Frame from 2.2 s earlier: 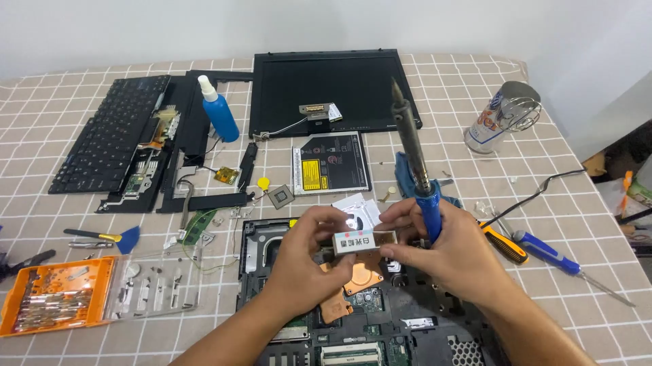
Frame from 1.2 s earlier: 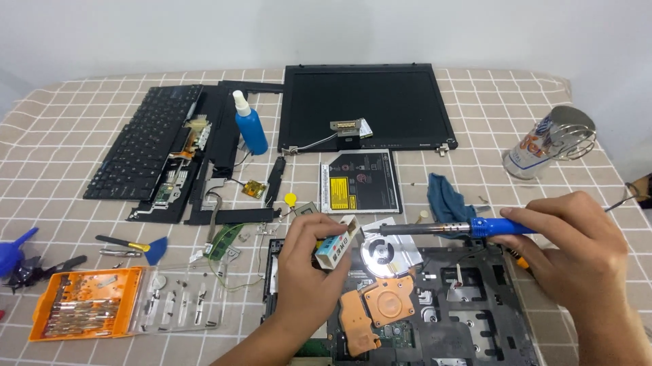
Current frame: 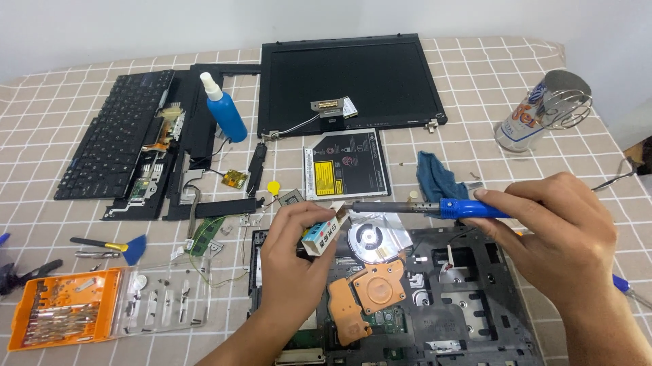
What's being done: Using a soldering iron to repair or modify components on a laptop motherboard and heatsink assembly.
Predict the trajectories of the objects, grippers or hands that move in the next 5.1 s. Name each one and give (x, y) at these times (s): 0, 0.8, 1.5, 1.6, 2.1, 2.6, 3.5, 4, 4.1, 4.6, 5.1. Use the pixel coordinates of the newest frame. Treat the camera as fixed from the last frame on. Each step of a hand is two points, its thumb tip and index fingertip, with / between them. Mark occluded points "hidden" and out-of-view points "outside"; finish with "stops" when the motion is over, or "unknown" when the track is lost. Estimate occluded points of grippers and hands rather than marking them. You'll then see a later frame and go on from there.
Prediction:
blue-handled soldering iron: (444, 208) (441, 212) (439, 215) (438, 215) (437, 216) (436, 218) (436, 219) (442, 217) (446, 216) (468, 206) (455, 215)
right hand: (468, 216)/(484, 193) (461, 228)/(480, 199) (461, 226)/(478, 204) (460, 230)/(478, 204) (459, 231)/(477, 205) (457, 232)/(477, 206) (459, 233)/(476, 208) (466, 230)/(482, 203) (470, 228)/(484, 200) (494, 221)/(513, 191) (480, 228)/(496, 197)

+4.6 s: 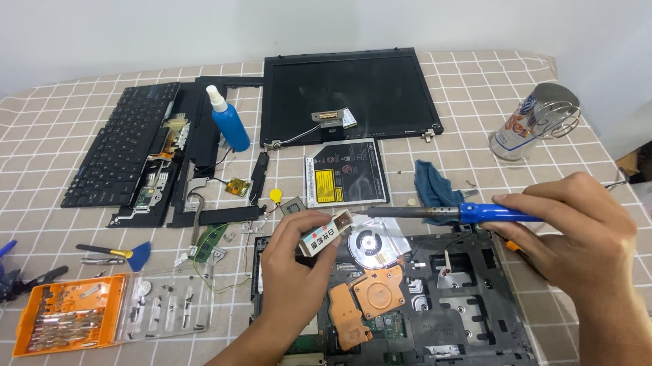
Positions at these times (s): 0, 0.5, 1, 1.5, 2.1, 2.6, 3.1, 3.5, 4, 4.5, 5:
blue-handled soldering iron: (464, 212) (451, 220) (446, 226) (444, 227) (444, 227) (469, 216) (451, 272) (447, 280) stops
small white rosin box: (326, 233) (327, 236) (328, 237) (328, 237) (328, 237) (317, 231) (307, 232) (319, 243) stops
left hand: (334, 239)/(329, 220) (337, 240)/(334, 223) (337, 240)/(336, 223) (336, 241)/(334, 224) (337, 241)/(336, 224) (328, 237)/(319, 218) (321, 237)/(301, 219) (334, 250)/(317, 225) stops
right hand: (488, 226)/(505, 197) (475, 234)/(489, 203) (469, 240)/(486, 213) (467, 237)/(483, 213) (467, 242)/(483, 214) (488, 231)/(507, 198) (479, 275)/(460, 242) (475, 285)/(456, 252) (481, 291)/(463, 260) stops

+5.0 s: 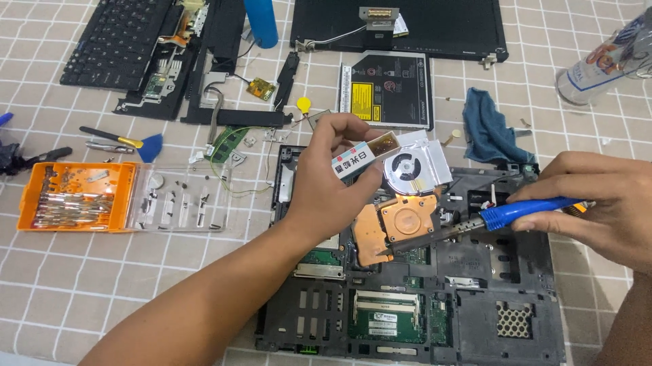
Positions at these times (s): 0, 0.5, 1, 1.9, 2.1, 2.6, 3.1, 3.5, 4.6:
blue-handled soldering iron: (488, 220) (486, 221) (498, 207) (501, 204) (486, 209) (501, 204) (518, 178) (507, 178) (472, 179)
small white rosin box: (365, 155) (365, 155) (370, 157) (331, 245) (335, 239) (340, 225) (347, 175) (335, 175) (337, 179)
left hand: (379, 166)/(365, 133) (381, 166)/(366, 134) (392, 171)/(371, 123) (348, 259)/(347, 235) (342, 259)/(342, 215) (348, 237)/(347, 219) (351, 190)/(365, 163) (344, 189)/(345, 165) (348, 191)/(346, 158)
right hand: (521, 228)/(511, 197) (521, 234)/(510, 201) (529, 220)/(529, 188) (528, 219)/(534, 193) (515, 223)/(517, 196) (527, 217)/(536, 194) (539, 192)/(559, 171) (526, 192)/(552, 172) (492, 192)/(518, 175)

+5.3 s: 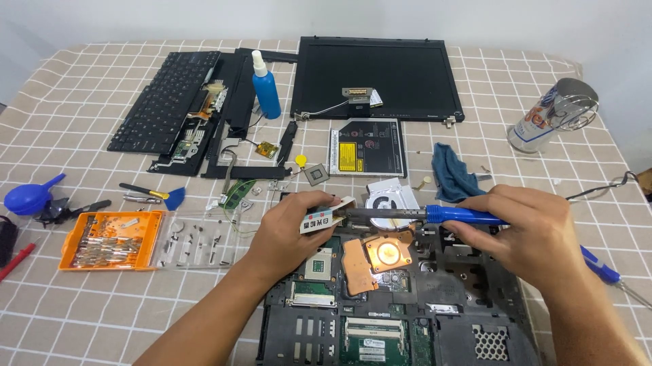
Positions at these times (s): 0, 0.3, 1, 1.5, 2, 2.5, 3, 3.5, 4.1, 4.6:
blue-handled soldering iron: (430, 213) (430, 213) (430, 213) (430, 213) (431, 212) (431, 212) (432, 211) (434, 210) (437, 207) (456, 219)
left hand: (334, 228)/(331, 200) (334, 228)/(330, 199) (334, 227)/(329, 198) (333, 228)/(330, 199) (333, 228)/(330, 197) (332, 228)/(330, 197) (332, 227)/(330, 197) (332, 227)/(329, 196) (334, 227)/(329, 198) (332, 221)/(321, 191)
right hand: (446, 225)/(466, 212) (447, 227)/(465, 212) (447, 225)/(464, 211) (446, 226)/(464, 213) (446, 223)/(465, 211) (446, 222)/(468, 210) (447, 224)/(469, 212) (449, 224)/(470, 211) (451, 222)/(472, 209) (471, 232)/(489, 215)

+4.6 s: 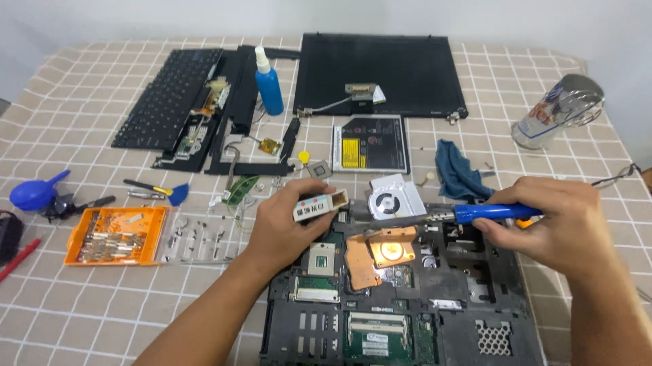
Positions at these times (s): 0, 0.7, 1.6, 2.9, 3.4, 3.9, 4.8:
blue-handled soldering iron: (459, 215) (454, 249) (477, 237) (466, 244) (457, 245) (452, 251) (453, 255)
small white rosin box: (320, 205) (324, 209) (334, 248) (345, 264) stops
left hand: (335, 216)/(324, 186) (337, 217)/(332, 193) (345, 266)/(357, 244) (348, 277)/(368, 263) (349, 279)/(358, 261) (346, 278)/(358, 261) (345, 276)/(364, 262)
right hand: (475, 226)/(493, 210) (474, 254)/(483, 241) (497, 239)/(501, 232) (484, 248)/(493, 243) (477, 251)/(485, 243) (473, 258)/(483, 250) (475, 262)/(491, 260)

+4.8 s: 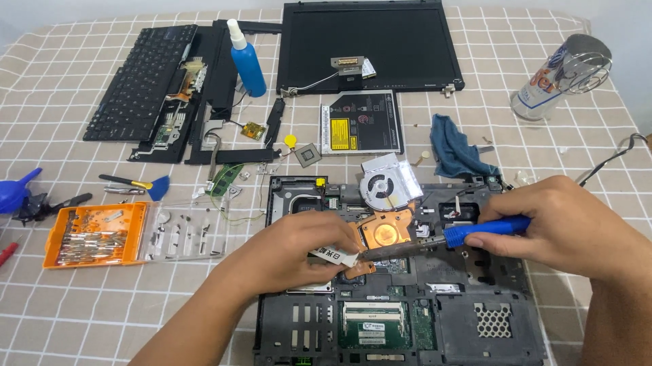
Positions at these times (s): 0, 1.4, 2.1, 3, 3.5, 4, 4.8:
blue-handled soldering iron: (449, 237) (451, 238) (451, 236) (455, 238) (451, 239) (450, 238) (454, 293)
right hand: (473, 244)/(489, 241) (474, 245)/(491, 241) (476, 243)/(488, 237) (481, 243)/(492, 240) (475, 244)/(493, 243) (470, 243)/(492, 246) (479, 322)/(471, 286)

